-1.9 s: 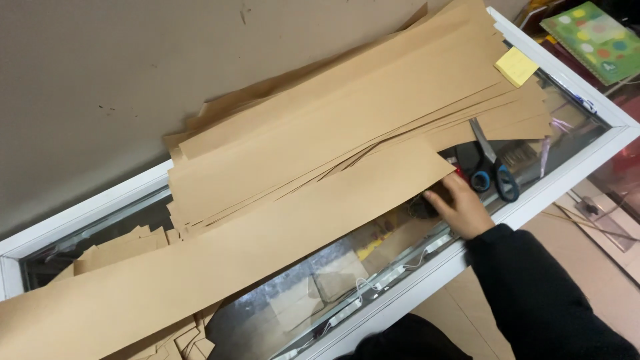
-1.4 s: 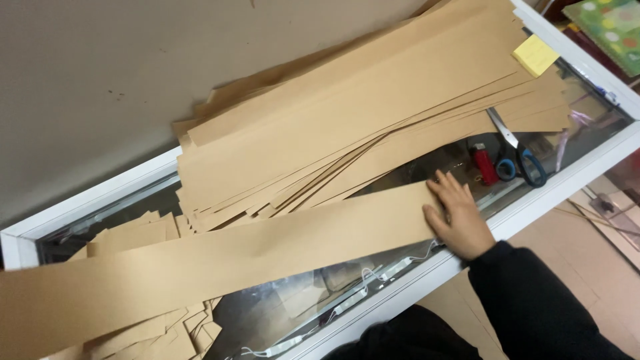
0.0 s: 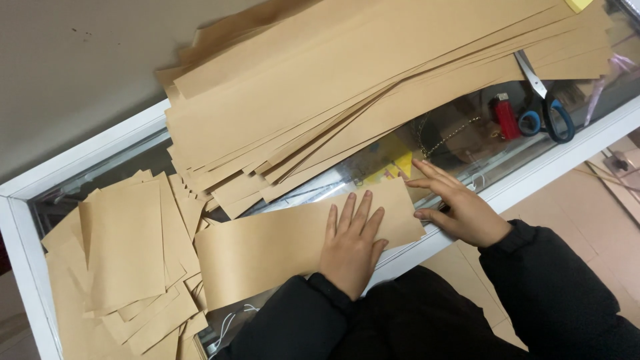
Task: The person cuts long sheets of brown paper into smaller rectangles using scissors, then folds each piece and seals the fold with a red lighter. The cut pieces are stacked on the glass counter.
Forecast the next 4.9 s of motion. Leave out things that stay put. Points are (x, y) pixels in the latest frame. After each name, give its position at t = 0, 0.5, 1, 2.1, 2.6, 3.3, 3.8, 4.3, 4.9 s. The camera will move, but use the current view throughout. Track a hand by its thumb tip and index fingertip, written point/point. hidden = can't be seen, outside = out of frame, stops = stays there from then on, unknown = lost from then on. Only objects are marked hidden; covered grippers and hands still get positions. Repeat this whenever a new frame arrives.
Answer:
long brown paper strip: (308, 243) (308, 244) (310, 243) (312, 238) (320, 226) (320, 225) (320, 226) (319, 226) (326, 221)
left hand: (386, 241)/(383, 211) (390, 240)/(384, 209) (391, 242)/(384, 208) (395, 237)/(387, 203) (404, 219)/(394, 188) (404, 218)/(394, 188) (404, 219)/(393, 189) (404, 219)/(392, 187) (359, 224)/(336, 189)
right hand: (416, 217)/(405, 183) (416, 217)/(409, 184) (421, 204)/(410, 195) (426, 190)/(421, 176) (408, 196)/(417, 174) (408, 194)/(420, 180) (408, 193)/(419, 178) (407, 193)/(411, 175) (399, 211)/(388, 176)

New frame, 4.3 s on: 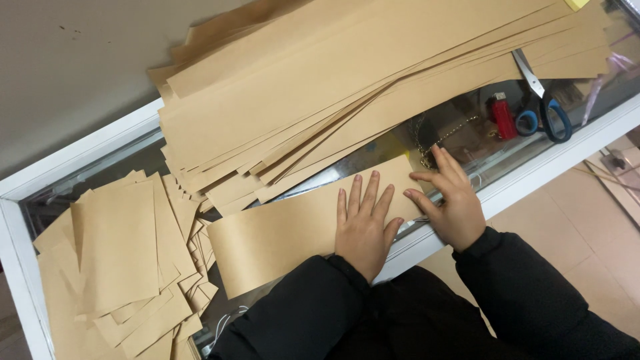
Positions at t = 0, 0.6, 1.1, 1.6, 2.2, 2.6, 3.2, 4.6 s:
long brown paper strip: (316, 226) (324, 222) (338, 214) (358, 204) (369, 193) (379, 183) (394, 169) (371, 171)
red lighter: (504, 116) (504, 116) (504, 116) (504, 116) (504, 109) (512, 107) (343, 208) (307, 207)
left hand: (402, 220)/(390, 187) (357, 225)/(333, 190) (287, 256)/(253, 227) (284, 260)/(277, 225) (297, 262)/(285, 216) (318, 250)/(305, 204) (343, 236)/(297, 181) (335, 238)/(285, 182)
right hand: (404, 194)/(409, 175) (396, 211)/(386, 176) (418, 202)/(405, 164) (444, 185)/(431, 149) (506, 115)/(501, 109) (505, 113)/(519, 98) (339, 219)/(337, 204) (308, 211)/(304, 205)

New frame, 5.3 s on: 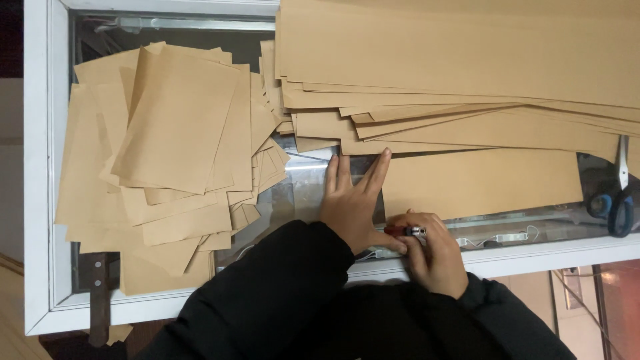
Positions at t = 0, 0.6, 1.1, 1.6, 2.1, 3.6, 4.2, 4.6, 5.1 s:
long brown paper strip: (482, 185) (485, 199) (484, 200) (487, 202) (485, 195) (489, 202) (479, 209) (458, 205) (472, 201)
red lighter: (405, 231) (425, 215) (399, 198) (405, 165) (403, 179) (409, 249) (588, 197) (623, 155) (623, 155)
left hand: (405, 255)/(386, 151) (392, 230)/(392, 175) (390, 235)/(384, 154) (393, 239)/(377, 150) (393, 241)/(377, 152) (385, 255)/(389, 174) (392, 239)/(383, 174) (373, 237)/(368, 175) (376, 240)/(370, 181)
right hand: (404, 232)/(397, 224) (417, 221)/(420, 209) (394, 201)/(393, 194) (395, 169)/(398, 163) (393, 182)/(395, 180) (404, 244)/(393, 240) (587, 201)/(610, 186) (563, 198)/(573, 204) (580, 203)/(573, 213)

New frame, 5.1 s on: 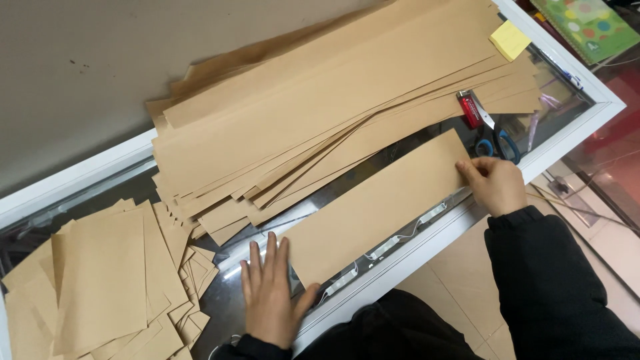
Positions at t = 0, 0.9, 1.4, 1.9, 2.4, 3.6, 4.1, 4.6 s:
long brown paper strip: (377, 208) (322, 246) (281, 242) (300, 235) (306, 230) (297, 224) (300, 258) (334, 273)
black and blue scissors: (493, 132) (493, 132) (493, 132) (493, 132) (489, 135) hidden hidden (325, 213)
left hand: (318, 283)/(285, 239) (341, 272)/(304, 247) (281, 264)/(290, 267) (284, 258)/(275, 268) (301, 254)/(314, 279) (290, 246)/(285, 231) (312, 280)/(283, 252) (340, 290)/(331, 315)
right hand: (459, 163)/(462, 172) outside/(250, 353) (364, 230)/(363, 196) (467, 152)/(466, 142) (495, 148)/(513, 140) unknown

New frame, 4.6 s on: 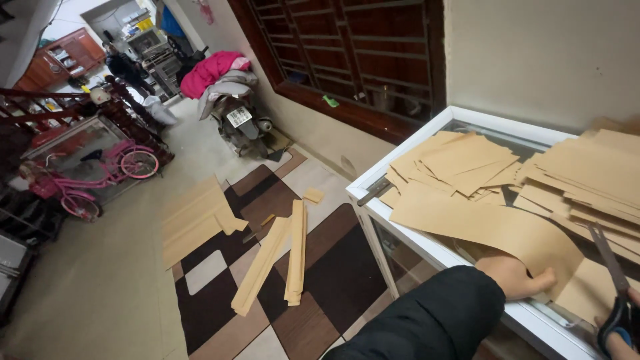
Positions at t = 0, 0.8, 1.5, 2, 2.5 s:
long brown paper strip: (565, 275) (561, 270) (569, 278) (575, 262) (570, 260)
black and blue scissors: (618, 292) outside outside (593, 287) (530, 264)
left hand: (555, 273)/(514, 297) (547, 268)/(518, 292) (559, 286)/(519, 293) (548, 266)/(549, 275) (541, 264)/(546, 263)
right hand: (593, 323)/(627, 289) (622, 321)/outside outside outside (530, 330)/(520, 325)

